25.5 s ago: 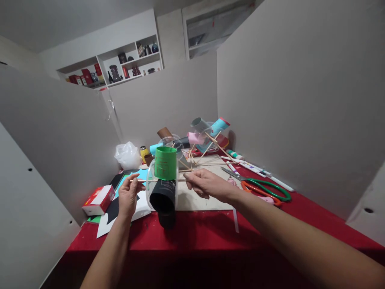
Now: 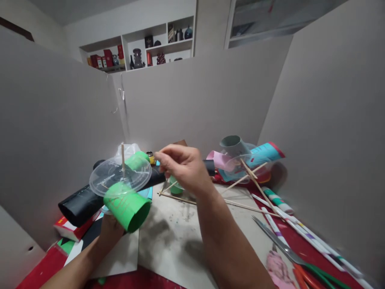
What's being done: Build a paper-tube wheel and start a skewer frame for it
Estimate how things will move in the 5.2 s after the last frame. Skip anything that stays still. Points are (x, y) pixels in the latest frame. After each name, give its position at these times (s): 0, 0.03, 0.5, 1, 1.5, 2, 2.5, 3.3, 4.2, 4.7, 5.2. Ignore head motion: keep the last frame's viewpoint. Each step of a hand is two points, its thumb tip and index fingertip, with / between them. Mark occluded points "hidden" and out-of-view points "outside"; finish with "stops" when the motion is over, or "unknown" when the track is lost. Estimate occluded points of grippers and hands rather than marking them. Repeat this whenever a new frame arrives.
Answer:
green and black paper-tube wheel: (117, 189) (117, 189) (109, 178) (112, 178) (116, 179) (111, 179) stops
brown, blue, black and green tube wheel on a skewer frame: (182, 172) (182, 172) (182, 172) (182, 172) (182, 172) (182, 172) (182, 172) (182, 172) (193, 166) (197, 166) (193, 165)
small metal blade: (155, 157) (158, 156) (171, 151) (170, 152) (172, 152) (170, 153) (161, 153) hidden hidden hidden hidden
right hand: (154, 155)/(157, 165) (158, 152)/(161, 163) (174, 143)/(173, 155) (172, 145)/(172, 155) (172, 145)/(173, 159) (170, 147)/(172, 161) (162, 147)/(163, 161) (226, 200)/(229, 207) (208, 199)/(208, 203) (211, 195)/(211, 197) (213, 196)/(214, 200)

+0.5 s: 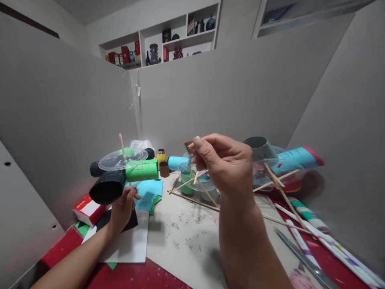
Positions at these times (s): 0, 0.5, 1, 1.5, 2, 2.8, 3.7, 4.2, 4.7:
brown, blue, black and green tube wheel on a skewer frame: (196, 172) (196, 172) (196, 172) (196, 172) (196, 172) (196, 172) (203, 166) (207, 167) (206, 166)
small metal blade: (189, 147) (188, 148) (190, 148) (187, 149) (178, 149) hidden hidden hidden hidden
right hand: (194, 139)/(191, 152) (190, 140)/(189, 152) (192, 140)/(190, 155) (188, 142)/(189, 158) (181, 142)/(181, 156) (245, 205)/(248, 213) (222, 202)/(222, 206) (226, 198)/(226, 201) (229, 199)/(229, 203)

